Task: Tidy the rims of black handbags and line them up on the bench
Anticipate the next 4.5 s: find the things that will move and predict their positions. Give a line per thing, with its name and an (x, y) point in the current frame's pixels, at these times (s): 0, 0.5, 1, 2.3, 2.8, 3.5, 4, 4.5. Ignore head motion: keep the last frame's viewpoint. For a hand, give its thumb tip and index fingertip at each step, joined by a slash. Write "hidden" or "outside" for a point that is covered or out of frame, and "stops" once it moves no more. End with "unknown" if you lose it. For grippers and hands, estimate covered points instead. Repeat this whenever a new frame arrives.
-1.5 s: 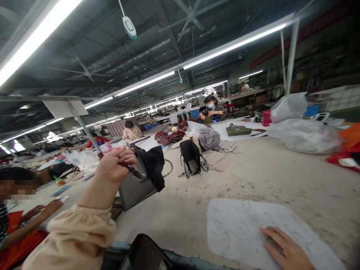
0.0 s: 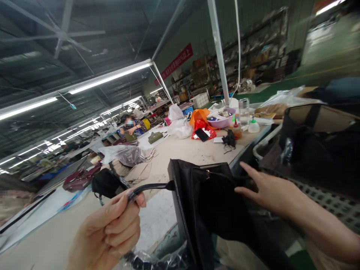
black handbag with loose lining: (211, 214) (177, 193) (165, 193) (163, 199) (163, 197) stops
left hand: (130, 204)/(136, 203) (118, 183)/(120, 181) (133, 196)/(135, 194) (145, 195)/(148, 193) (145, 194)/(149, 193) (147, 194)/(149, 194) (147, 193)/(150, 194) (145, 188)/(149, 194)
right hand: (238, 191)/(239, 178) (218, 147)/(213, 144) (164, 268)/(148, 253) (154, 186)/(159, 188) (156, 181)/(162, 181) (156, 178)/(162, 177) (156, 177)/(158, 172) (156, 177)/(161, 176)

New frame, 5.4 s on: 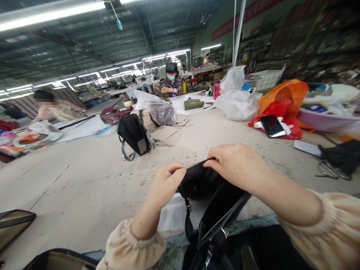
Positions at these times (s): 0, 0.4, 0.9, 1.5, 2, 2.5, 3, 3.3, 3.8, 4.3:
black handbag with loose lining: (213, 201) (213, 200) (212, 201) (217, 200) (220, 191) (220, 190) (218, 192) (220, 192) stops
left hand: (184, 170)/(185, 179) (185, 171)/(187, 179) (180, 171)/(187, 175) (199, 166)/(199, 169) (197, 158)/(194, 165) (198, 159)/(195, 165) (198, 159)/(194, 166) (199, 160)/(192, 169) (212, 152)/(210, 158) (214, 153)/(212, 157)
right hand: (208, 160)/(216, 164) (208, 159)/(216, 164) (208, 159)/(215, 163) (208, 156)/(212, 159) (220, 152)/(216, 142) (221, 150)/(218, 142) (221, 149)/(221, 149) (221, 149)/(224, 152) (233, 151)/(234, 150) (233, 146)/(236, 147)

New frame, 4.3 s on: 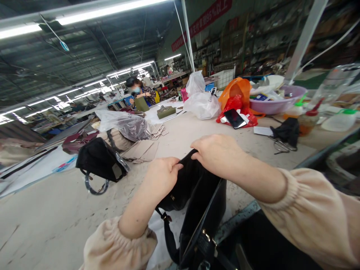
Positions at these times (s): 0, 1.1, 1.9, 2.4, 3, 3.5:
black handbag with loose lining: (194, 206) (195, 204) (196, 200) stops
left hand: (180, 165)/(181, 169) (182, 160)/(179, 168) (187, 155)/(188, 160) (187, 156)/(187, 161) (192, 148)/(189, 154) (189, 149)/(187, 153)
right hand: (194, 154)/(199, 154) (195, 150)/(199, 152) (203, 146)/(205, 147) (203, 145)/(205, 148) (208, 151)/(204, 138) unknown

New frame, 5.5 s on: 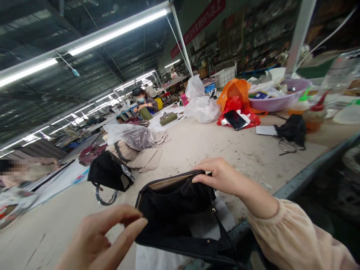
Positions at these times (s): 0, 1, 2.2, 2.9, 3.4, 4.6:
black handbag with loose lining: (181, 218) (181, 215) (182, 216) (182, 216) (181, 215) (173, 213)
right hand: (195, 181)/(191, 177) (192, 177)/(196, 179) (189, 176)/(191, 179) (188, 178)/(188, 178) (180, 176)/(181, 178) (179, 176)/(184, 179)

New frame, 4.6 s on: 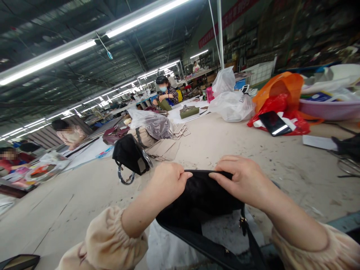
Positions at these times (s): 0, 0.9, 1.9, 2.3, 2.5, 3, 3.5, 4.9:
black handbag with loose lining: (202, 212) (202, 213) (204, 213) (205, 215) (207, 213) (224, 216) (228, 214) (225, 213)
left hand: (190, 173)/(181, 182) (184, 174)/(174, 185) (186, 171)/(177, 182) (185, 171)/(178, 181) (186, 171)/(179, 183) (196, 178)/(189, 173) (195, 168)/(190, 173) (195, 170)/(195, 164)
right hand: (213, 174)/(217, 178) (206, 172)/(211, 179) (207, 174)/(212, 178) (195, 173)/(202, 179) (196, 173)/(201, 180) (212, 169)/(216, 178) (215, 170)/(219, 178) (207, 168)/(207, 176)

